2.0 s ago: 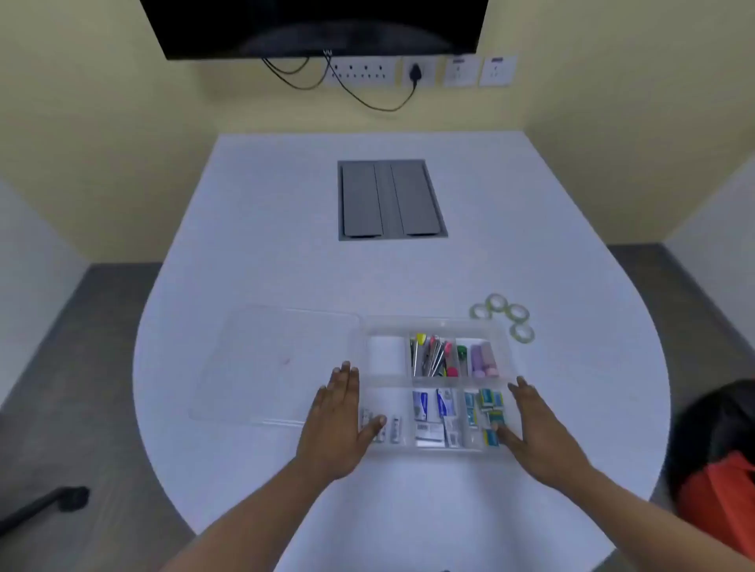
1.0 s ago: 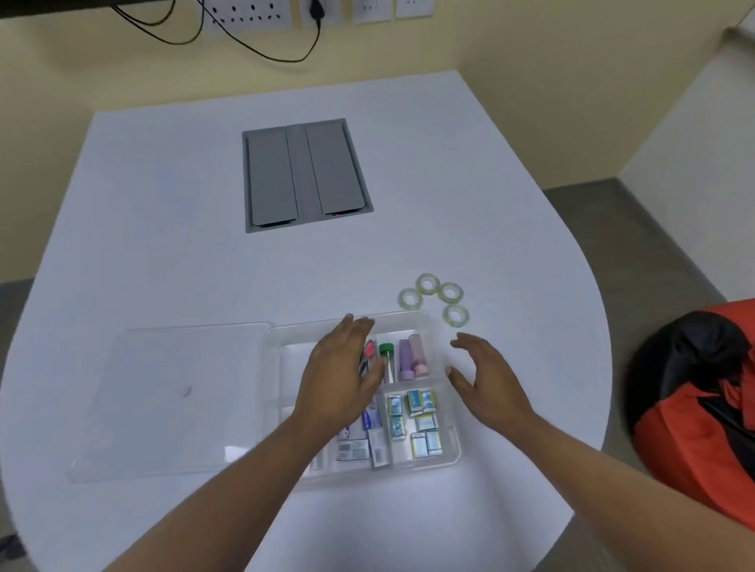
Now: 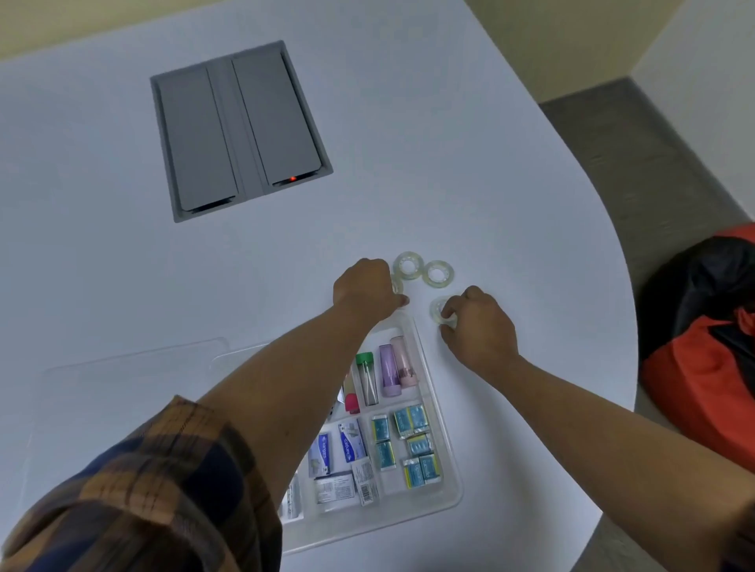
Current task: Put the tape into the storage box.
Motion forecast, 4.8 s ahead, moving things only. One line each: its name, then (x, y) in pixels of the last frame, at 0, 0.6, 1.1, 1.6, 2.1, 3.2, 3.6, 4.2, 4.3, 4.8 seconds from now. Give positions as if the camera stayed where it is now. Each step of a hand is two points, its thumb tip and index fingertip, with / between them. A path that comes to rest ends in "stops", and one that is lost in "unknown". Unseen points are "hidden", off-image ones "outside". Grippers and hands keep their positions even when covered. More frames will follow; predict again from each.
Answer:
small clear tape roll: (395, 284) (366, 261) (225, 408) (248, 408) (262, 411) hidden hidden hidden hidden (259, 415)
small clear tape roll: (444, 311) (451, 327) (320, 369) (256, 376) (254, 384) hidden hidden hidden hidden hidden
small clear tape roll: (408, 265) (408, 265) (408, 265) (408, 265) (408, 265) (408, 265) (417, 265) (384, 258) (368, 260) (257, 349)
small clear tape roll: (438, 274) (438, 274) (438, 274) (438, 274) (438, 274) (428, 279) (436, 273) (440, 283) (434, 281) (333, 341)
left hand: (408, 296)/(381, 282) (383, 277)/(357, 254) (248, 425)/(236, 414) (245, 422)/(241, 415) (245, 421)/(249, 414) (362, 306)/(353, 279) (413, 281)/(408, 247) (391, 276)/(377, 248) (374, 277)/(362, 245) (262, 373)/(245, 340)
right hand: (447, 326)/(449, 314) (441, 345)/(453, 328) (318, 398)/(315, 383) (254, 395)/(248, 379) (275, 397)/(266, 400) (407, 286)/(411, 269) (430, 288)/(433, 254) (428, 297)/(439, 266) (420, 296)/(431, 265) (305, 379)/(308, 332)

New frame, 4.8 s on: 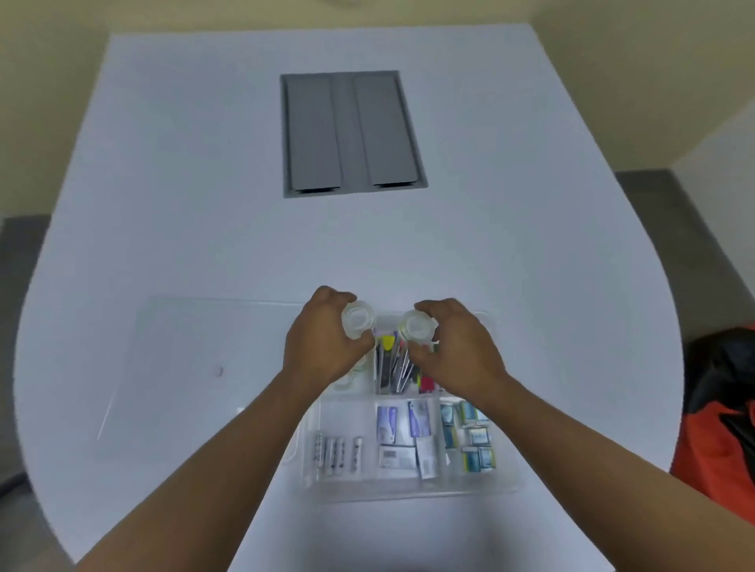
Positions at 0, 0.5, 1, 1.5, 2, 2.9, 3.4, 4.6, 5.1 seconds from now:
small clear tape roll: (357, 317) (333, 349) (332, 346) (330, 343) (330, 343) (330, 343) (329, 343) (329, 360) (329, 355)
small clear tape roll: (418, 327) (359, 372) (356, 372) (355, 382) hidden hidden hidden hidden hidden
left hand: (370, 335)/(357, 305) (335, 364)/(327, 334) (322, 343)/(305, 336) (280, 401)/(251, 378) stops
right hand: (409, 347)/(415, 310) (354, 388)/(350, 347) (359, 390)/(352, 365) (360, 380)/(351, 363) (330, 398)/(331, 386) (335, 357)/(340, 346) (361, 358)/(337, 345) (340, 383)/(353, 350) (336, 381)/(357, 366)

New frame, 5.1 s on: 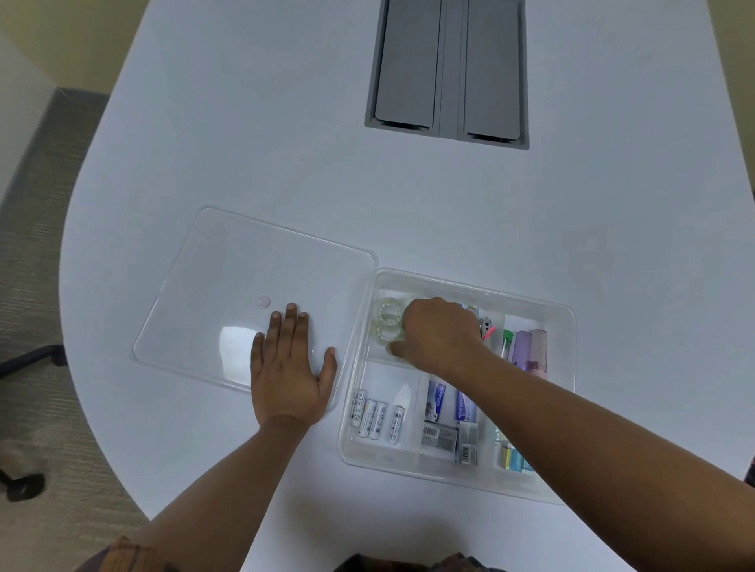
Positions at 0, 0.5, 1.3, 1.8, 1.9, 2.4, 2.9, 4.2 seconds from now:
right hand: (392, 343)/(417, 333) (384, 328)/(392, 317) (394, 335)/(396, 331) (431, 301)/(413, 289) (435, 311)/(415, 303) (440, 317)/(422, 308) (422, 343)/(422, 325) (411, 343)/(423, 329)

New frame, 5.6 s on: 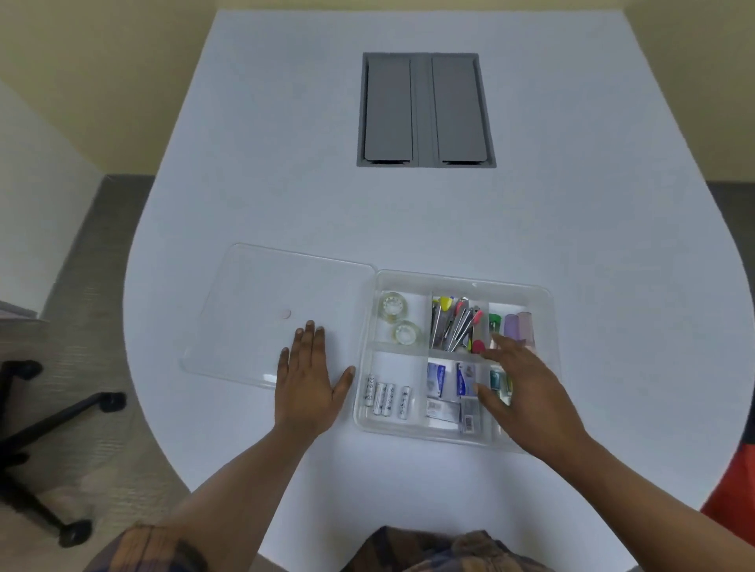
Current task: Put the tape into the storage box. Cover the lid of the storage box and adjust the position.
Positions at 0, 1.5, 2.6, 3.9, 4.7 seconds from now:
transparent plastic lid: (283, 316) (245, 221) (477, 378) (454, 357) (455, 359)
left hand: (349, 366)/(318, 329) (220, 279)/(223, 305) (376, 406)/(368, 387) (362, 380)/(360, 368) (371, 279)/(369, 304)
right hand: (477, 388)/(479, 351) (440, 416)/(448, 352) (582, 414)/(589, 396) (552, 388)/(559, 373) (559, 298)/(551, 323)

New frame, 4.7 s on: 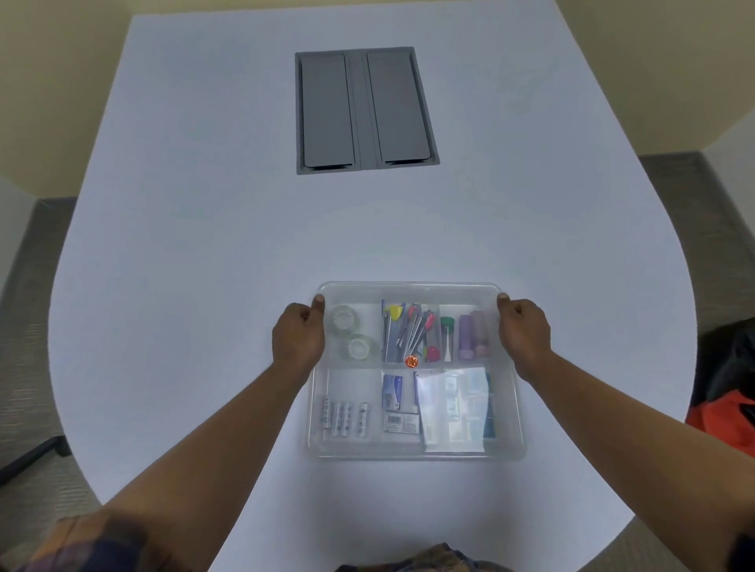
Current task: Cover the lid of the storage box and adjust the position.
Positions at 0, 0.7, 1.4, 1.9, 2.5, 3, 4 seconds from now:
transparent compartment storage box: (414, 370) (412, 362) (411, 372) (412, 384) (414, 386) (416, 384) (392, 403)
transparent plastic lid: (413, 366) (413, 365) (412, 369) (412, 372) (413, 373) (412, 372) (403, 380)
left hand: (314, 295)/(316, 321) (322, 280)/(309, 312) (317, 320)/(312, 355) (311, 420)/(305, 465) (324, 415)/(305, 413) (394, 437)/(348, 323) (367, 405)/(347, 346)
right hand: (506, 294)/(501, 320) (494, 279)/(496, 314) (506, 321)/(506, 358) (524, 397)/(530, 442) (515, 386)/(518, 389) (450, 427)/(468, 320) (416, 422)/(450, 359)

